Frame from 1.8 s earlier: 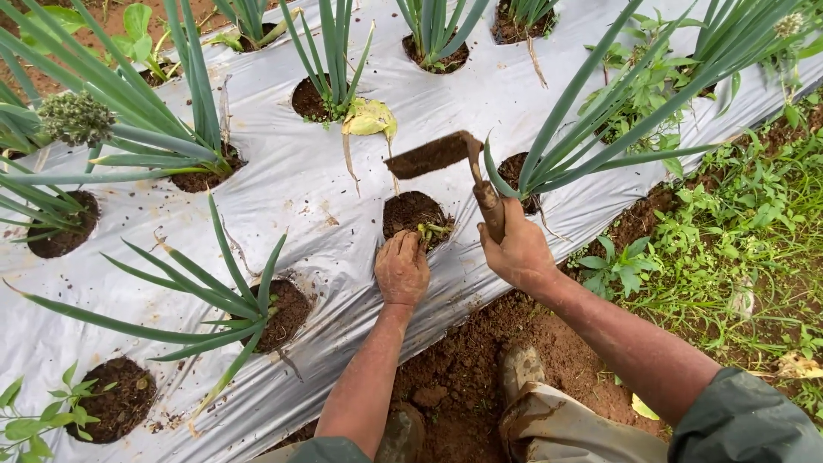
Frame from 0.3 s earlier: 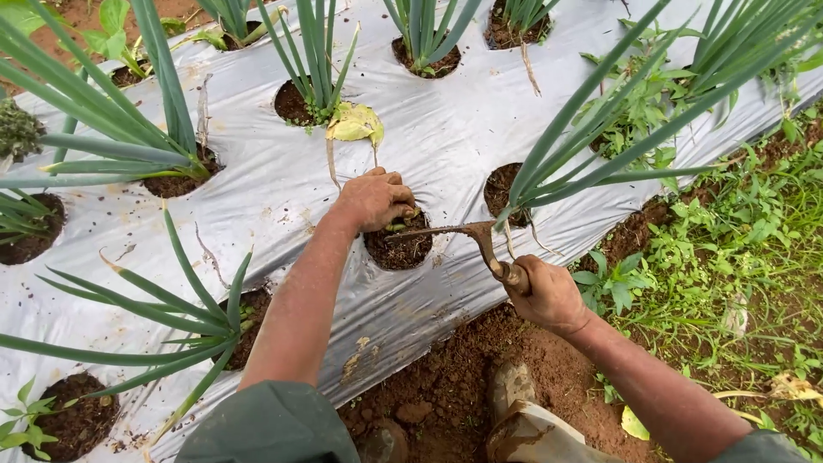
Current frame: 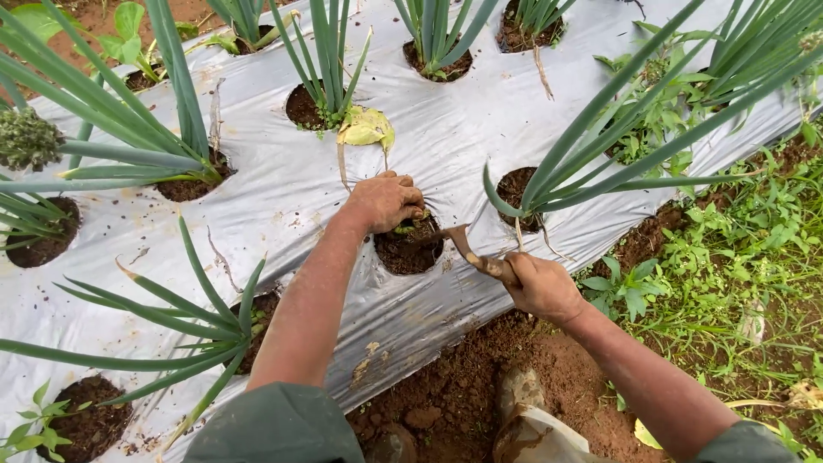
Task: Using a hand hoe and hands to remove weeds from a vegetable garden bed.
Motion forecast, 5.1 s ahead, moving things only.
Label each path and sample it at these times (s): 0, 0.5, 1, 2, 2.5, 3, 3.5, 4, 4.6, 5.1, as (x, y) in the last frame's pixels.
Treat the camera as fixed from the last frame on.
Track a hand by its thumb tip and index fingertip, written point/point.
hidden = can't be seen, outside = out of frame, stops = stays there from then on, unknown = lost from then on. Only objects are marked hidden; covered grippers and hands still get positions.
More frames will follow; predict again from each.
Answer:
hand hoe with wooden handle: (463, 247) (477, 253) (467, 234) (505, 207) (471, 212) (483, 182) (470, 212) (520, 234) (576, 366) hidden
weed stub with soil-covered roots: (409, 224) (409, 221) (405, 221) (399, 222) (401, 253) (402, 251) (401, 251) (373, 203) outside outside
left hand: (426, 211)/(417, 212) (424, 209)/(415, 206) (421, 208)/(410, 205) (408, 206)/(403, 208) (410, 279)/(413, 285) (410, 282)/(415, 286) (408, 277)/(415, 281) (377, 235)/(381, 236) outside outside
right hand: (505, 275)/(507, 267) (506, 277)/(509, 269) (506, 262)/(512, 259) (511, 259)/(526, 250) (489, 275)/(501, 269) (486, 260)/(503, 250) (486, 280)/(503, 269) (545, 306)/(560, 295) (618, 431)/(642, 422) unknown

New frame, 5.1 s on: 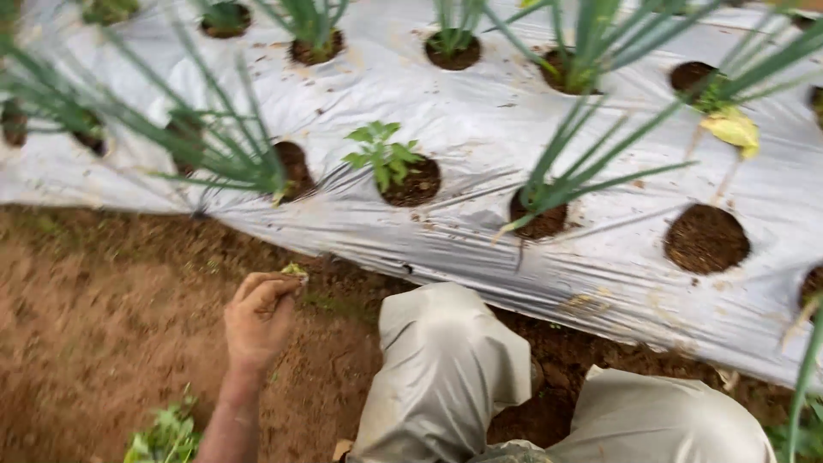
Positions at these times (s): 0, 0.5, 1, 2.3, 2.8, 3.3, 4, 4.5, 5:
yellow leaf bunched with small green weeds: (730, 129) (730, 129) (730, 129) (730, 129) (730, 129) (727, 122) (712, 123) (736, 126) (710, 102)
left hand: (295, 293)/(297, 286) (220, 459)/(220, 453) (326, 343)/(320, 337) (642, 248)/(654, 229) (674, 185)/(664, 155) stops

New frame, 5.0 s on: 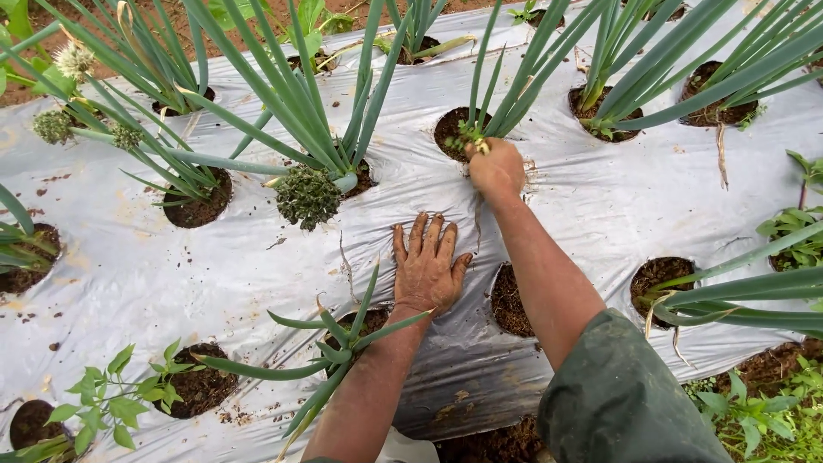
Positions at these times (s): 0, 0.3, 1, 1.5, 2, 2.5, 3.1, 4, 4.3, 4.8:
yellow leaf bunched with small green weeds: (478, 145) (460, 154) (529, 138) (533, 151) (536, 163) (533, 226) (557, 288) (535, 276) (522, 274) (542, 292)
right hand: (463, 150)/(472, 152) (450, 165)/(463, 151) (513, 149)/(529, 135) (508, 159)/(511, 149) (526, 166)/(527, 162) (537, 234)/(531, 224) (558, 303)/(543, 287) (542, 281)/(530, 263) (532, 282)/(523, 275) (540, 304)/(537, 288)

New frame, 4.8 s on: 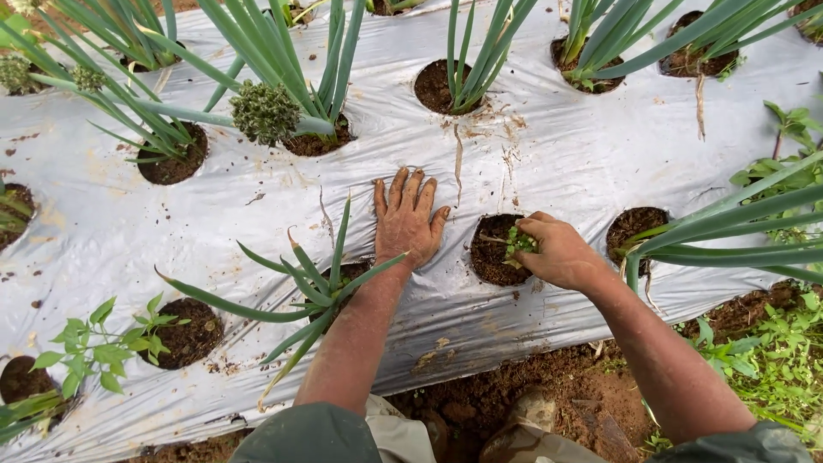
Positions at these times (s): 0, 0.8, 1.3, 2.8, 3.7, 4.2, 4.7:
yellow leaf bunched with small green weeds: (519, 242) (370, 371) outside hidden hidden hidden hidden
left hand: (449, 208)/(433, 181) (385, 391)/(387, 333) outside outside (515, 417)/(526, 401) outside/(706, 453) outside
right hand: (517, 253)/(514, 239) (383, 408)/(372, 380) outside outside outside outside outside

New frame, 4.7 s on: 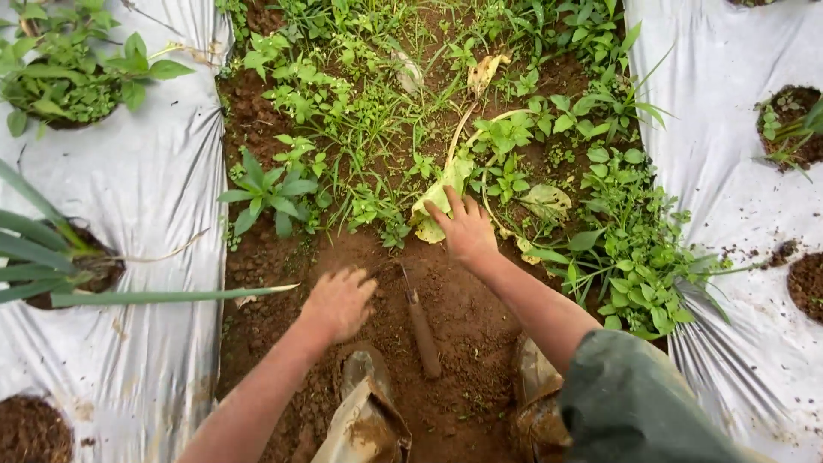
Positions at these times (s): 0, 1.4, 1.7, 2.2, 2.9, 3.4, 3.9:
wilted yellow-green leaves with long stalks: (445, 188) (445, 255) (423, 325) (431, 345) (402, 302) (361, 301) (354, 313)
left hand: (370, 313)/(372, 285) (369, 309)/(370, 288) (427, 346)/(432, 275) (401, 321)/(405, 305) (380, 288)/(388, 272) (349, 281)/(359, 267) (365, 289)/(339, 278)
right hand: (449, 248)/(430, 208) (457, 272)/(445, 249) (435, 325)/(407, 302) (440, 340)/(412, 335) (387, 290)/(389, 282) (357, 291)/(355, 262) (390, 283)/(375, 259)

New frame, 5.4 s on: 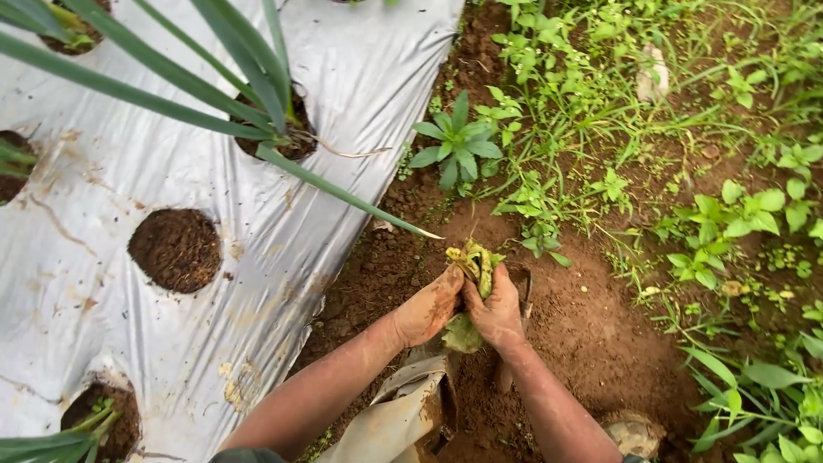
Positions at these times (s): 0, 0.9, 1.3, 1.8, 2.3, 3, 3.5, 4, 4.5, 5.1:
wilted yellow-green leaves with long stalks: (473, 283) (328, 173) (319, 176) (356, 182) (359, 194) (333, 276) (203, 445) outside outside outside
left hand: (463, 269)/(472, 257) (229, 220)/(190, 181) (259, 183)/(244, 177) (282, 149)/(271, 144) (225, 149)/(228, 151) (302, 295)/(292, 251) (200, 441)/(161, 401) outside outside outside
right hand: (461, 281)/(482, 259) (300, 156)/(328, 115) (280, 141)/(298, 133) (336, 141)/(344, 141) (343, 160)/(351, 160) (303, 251)/(328, 232) outside/(176, 408) outside outside outside

